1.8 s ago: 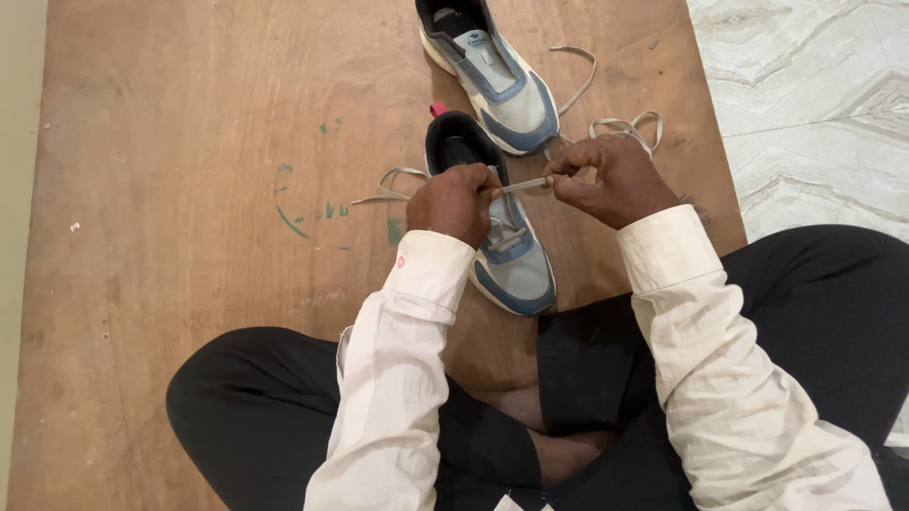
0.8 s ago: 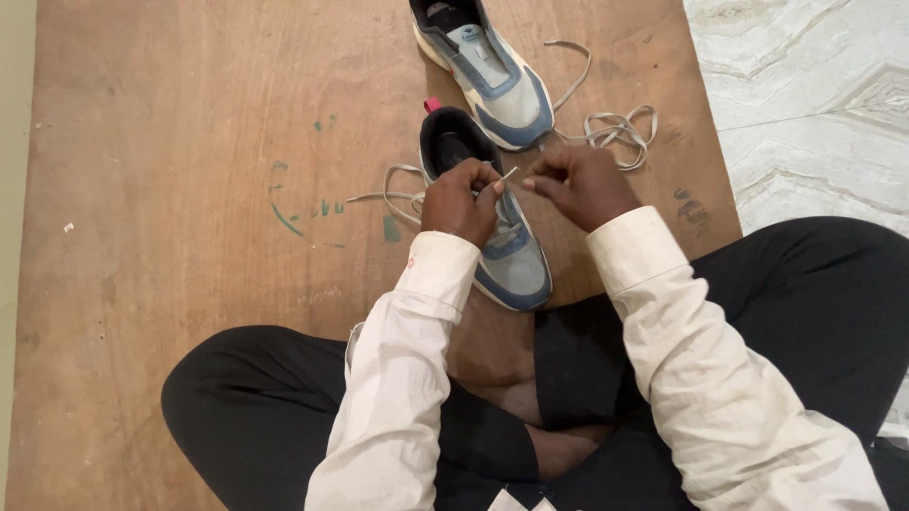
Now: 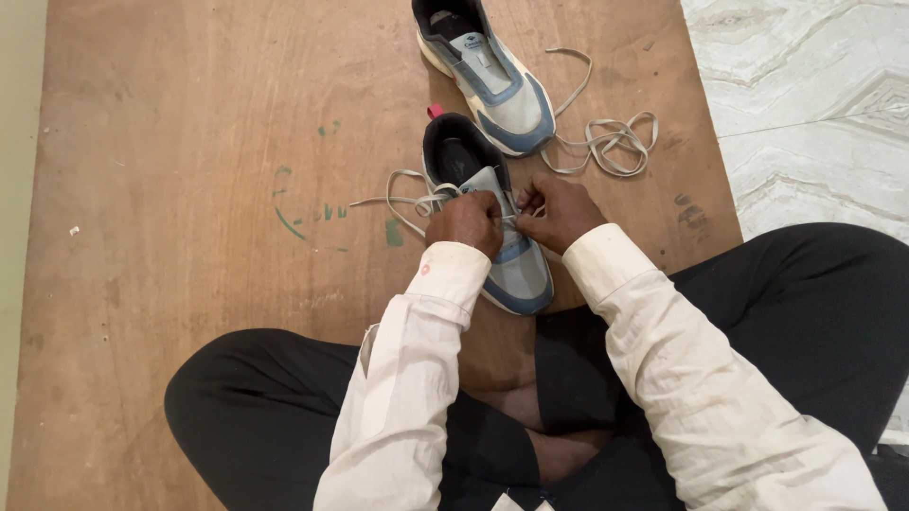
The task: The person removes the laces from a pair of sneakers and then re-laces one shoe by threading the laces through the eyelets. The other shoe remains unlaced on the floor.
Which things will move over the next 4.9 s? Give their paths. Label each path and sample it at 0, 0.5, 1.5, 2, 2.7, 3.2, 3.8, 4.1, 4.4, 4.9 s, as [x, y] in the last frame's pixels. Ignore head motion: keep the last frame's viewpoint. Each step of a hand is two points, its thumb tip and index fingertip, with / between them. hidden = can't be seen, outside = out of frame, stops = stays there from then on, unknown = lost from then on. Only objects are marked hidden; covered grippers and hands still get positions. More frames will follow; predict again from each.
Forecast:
right hand: [517, 222]/[527, 204] [518, 226]/[526, 205] [515, 231]/[525, 207] [523, 217]/[524, 207] [573, 166]/[580, 161] [533, 202]/[539, 195] [531, 210]/[536, 197] [602, 153]/[608, 142] [523, 216]/[526, 207] [530, 201]/[528, 181]

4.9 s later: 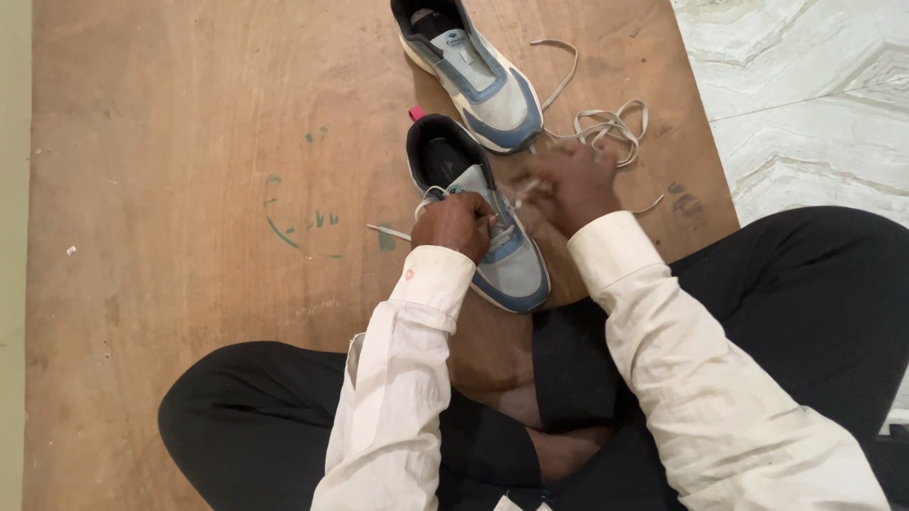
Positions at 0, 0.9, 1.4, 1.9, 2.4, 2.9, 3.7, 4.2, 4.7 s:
left hand: [489, 220]/[489, 218] [493, 217]/[490, 213] [478, 220]/[483, 212] [484, 213]/[477, 210] [483, 224]/[475, 216] [456, 230]/[452, 222] [476, 238]/[478, 221] [469, 224]/[475, 220] [482, 240]/[480, 222]
right hand: [519, 199]/[516, 180] [565, 149]/[570, 154] [524, 190]/[524, 187] [521, 188]/[527, 189] [546, 181]/[545, 185] [577, 166]/[578, 172] [521, 216]/[519, 198] [520, 199]/[535, 215] [504, 222]/[506, 214]

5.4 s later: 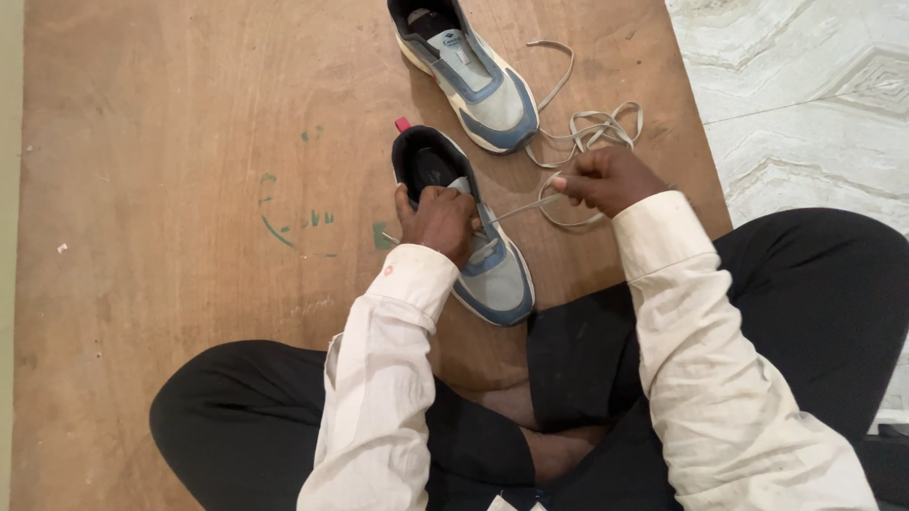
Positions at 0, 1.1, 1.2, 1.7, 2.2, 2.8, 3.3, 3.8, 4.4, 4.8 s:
left hand: [471, 221]/[472, 219] [466, 227]/[466, 229] [467, 226]/[467, 228] [466, 234]/[467, 227] [479, 236]/[477, 226] [477, 244]/[478, 225] [446, 237]/[454, 219] [469, 243]/[468, 236] [473, 236]/[480, 229] [477, 236]/[483, 224]
right hand: [556, 183]/[565, 195] [642, 115]/[635, 107] [654, 120]/[636, 113] [495, 226]/[499, 216] [521, 196]/[533, 186] [538, 175]/[544, 171] [499, 208]/[498, 199] [497, 206]/[503, 208] [497, 218]/[500, 208] [506, 208]/[505, 215]

